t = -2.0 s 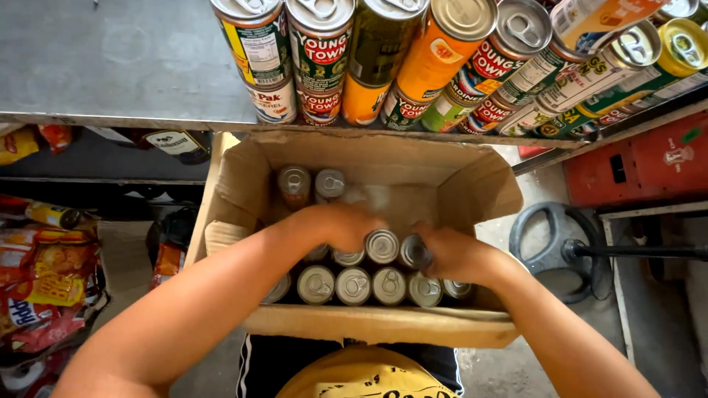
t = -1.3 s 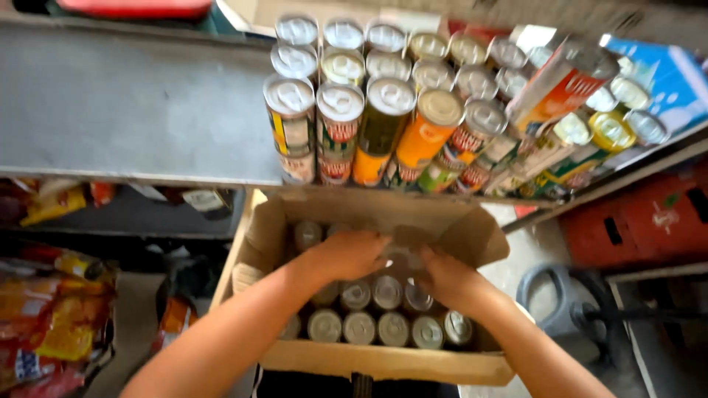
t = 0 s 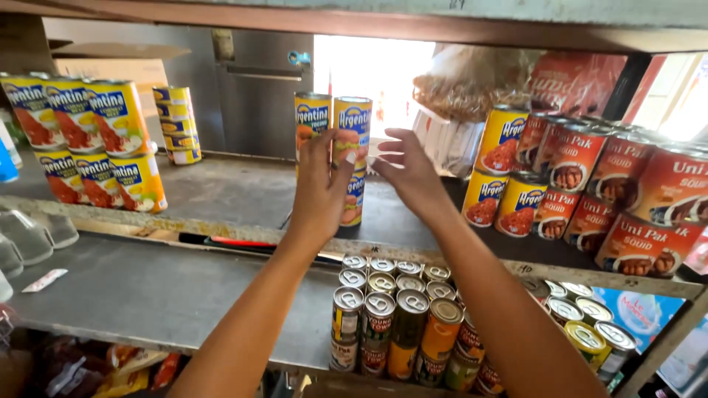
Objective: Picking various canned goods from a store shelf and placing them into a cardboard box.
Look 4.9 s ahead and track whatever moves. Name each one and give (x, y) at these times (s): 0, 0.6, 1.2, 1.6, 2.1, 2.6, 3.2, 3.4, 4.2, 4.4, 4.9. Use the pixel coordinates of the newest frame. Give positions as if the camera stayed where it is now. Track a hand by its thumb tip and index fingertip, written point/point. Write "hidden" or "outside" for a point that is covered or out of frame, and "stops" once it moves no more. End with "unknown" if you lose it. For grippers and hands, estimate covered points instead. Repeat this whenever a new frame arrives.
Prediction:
yellow Argentina meat loaf can: (353, 130) (350, 131) (407, 149) (470, 272) (502, 397) outside outside outside hidden hidden hidden
yellow Argentina can with red food picture: (501, 139) (501, 139) (501, 139) (501, 139) (501, 139) (501, 139) (501, 139) (501, 139) (501, 139) (501, 139) (520, 143)
left hand: (347, 159)/(343, 135) (354, 158)/(347, 136) (413, 203)/(382, 152) (470, 326)/(452, 264) outside/(482, 384) outside outside outside (464, 351)/(476, 329) (465, 277)/(476, 248) (505, 158)/(489, 132)
right hand: (375, 163)/(386, 137) (347, 148)/(360, 126) (411, 174)/(429, 140) (487, 279)/(500, 233) outside/(502, 352) outside outside outside (528, 366)/(517, 342) (557, 267)/(557, 245) (519, 153)/(552, 124)

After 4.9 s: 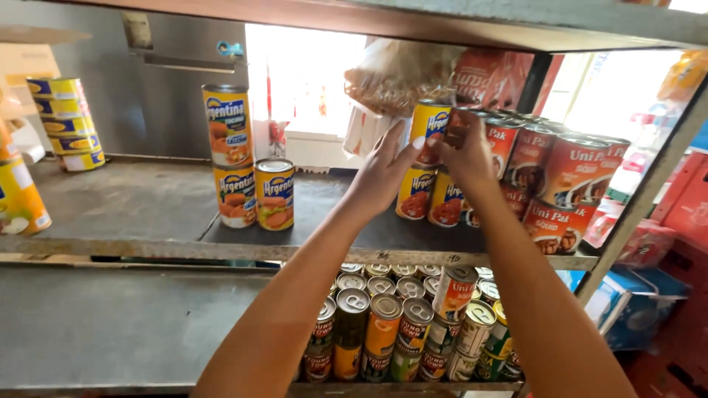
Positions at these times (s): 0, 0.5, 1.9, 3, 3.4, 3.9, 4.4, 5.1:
yellow Argentina can with red food picture: (429, 133) (431, 125) outside hidden hidden hidden hidden hidden
yellow Argentina can with red food picture: (447, 199) (447, 199) (447, 199) (447, 199) (447, 199) (447, 199) (447, 199) (458, 184)
left hand: (416, 147)/(402, 122) (428, 147)/(420, 125) outside outside outside (311, 355)/(317, 337) (408, 217)/(416, 194) (444, 212)/(449, 178)
right hand: (433, 143)/(460, 115) (429, 138)/(456, 99) outside/(298, 383) outside outside (335, 384)/(328, 369) (475, 195)/(480, 172) (455, 201)/(477, 180)

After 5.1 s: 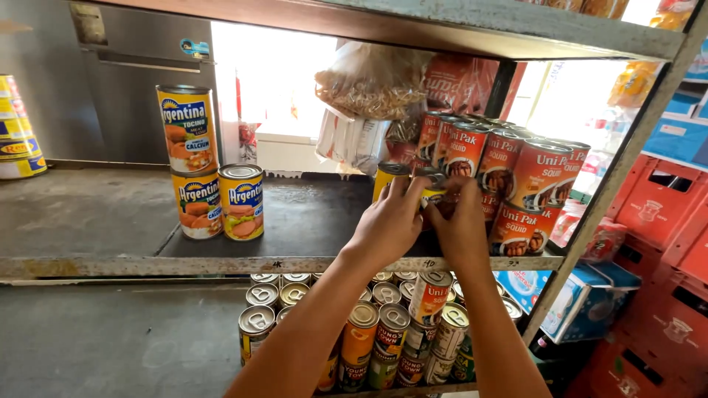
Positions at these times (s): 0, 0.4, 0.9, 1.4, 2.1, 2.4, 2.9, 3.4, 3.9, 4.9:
yellow Argentina can with red food picture: (431, 190) (434, 198) (425, 221) (337, 350) outside outside outside outside hidden hidden
left hand: (418, 219)/(422, 183) (419, 222)/(425, 181) (415, 257)/(406, 202) (330, 384)/(316, 330) outside outside outside outside outside (371, 197)/(362, 149)
right hand: (429, 207)/(450, 185) (422, 209)/(455, 193) (418, 239)/(450, 202) (333, 371)/(331, 315) outside outside outside outside outside (389, 195)/(412, 165)

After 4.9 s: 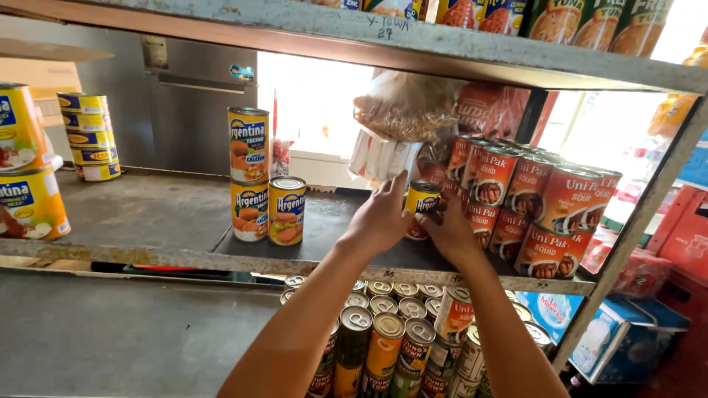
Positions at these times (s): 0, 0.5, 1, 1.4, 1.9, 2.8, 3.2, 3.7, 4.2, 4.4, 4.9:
yellow Argentina can with red food picture: (420, 209) (427, 210) (440, 200) (447, 234) (382, 344) outside outside outside stops
left hand: (409, 214)/(402, 170) (415, 226)/(410, 184) (417, 225)/(420, 179) (431, 275)/(433, 199) (381, 381)/(371, 308) outside outside outside outside (304, 368)/(310, 352) (266, 232)/(257, 201)
right hand: (424, 214)/(447, 187) (422, 220)/(440, 192) (423, 217)/(454, 192) (431, 248)/(467, 221) (382, 365)/(404, 320) outside outside outside outside outside/(317, 375) (302, 227)/(314, 197)

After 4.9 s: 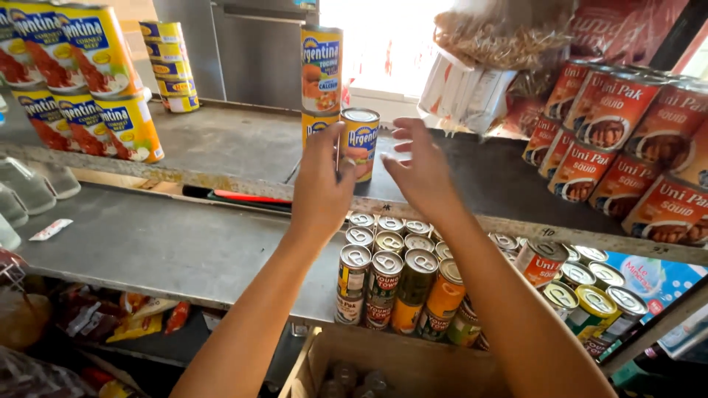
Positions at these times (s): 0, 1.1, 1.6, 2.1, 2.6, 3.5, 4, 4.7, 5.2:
cardboard box: (393, 367) (393, 367) (393, 367) (393, 367) (393, 367) outside outside outside outside
yellow Argentina meat loaf can: (358, 144) (446, 208) (463, 343) (439, 392) outside outside outside outside hidden
left hand: (348, 162)/(340, 128) (437, 258)/(422, 174) (463, 374)/(452, 296) outside/(421, 390) outside/(410, 387) outside outside outside (351, 287)/(355, 257)
right hand: (383, 160)/(397, 127) (428, 234)/(468, 168) (461, 363)/(471, 309) outside/(441, 373) outside outside unknown

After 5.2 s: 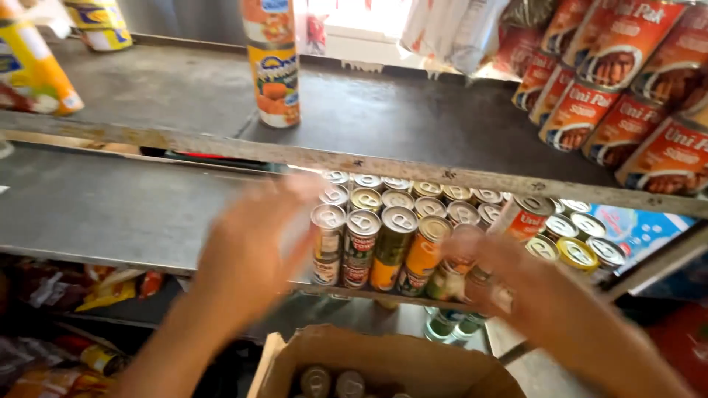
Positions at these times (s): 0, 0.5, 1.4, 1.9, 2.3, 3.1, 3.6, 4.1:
yellow Argentina tocino can: (269, 21) (269, 21) (351, 34) (482, 305) (461, 364) outside outside outside
left hand: (313, 230)/(317, 196) outside (349, 90)/outside (482, 358)/(455, 272) (460, 391)/(447, 340) outside/(419, 382) outside/(417, 379) (406, 392)/(409, 373)
right hand: (460, 291)/(441, 252) (323, 34)/outside (364, 64)/outside (499, 329)/(503, 259) (466, 387)/(477, 344) outside/(451, 378) outside outside/(430, 389)

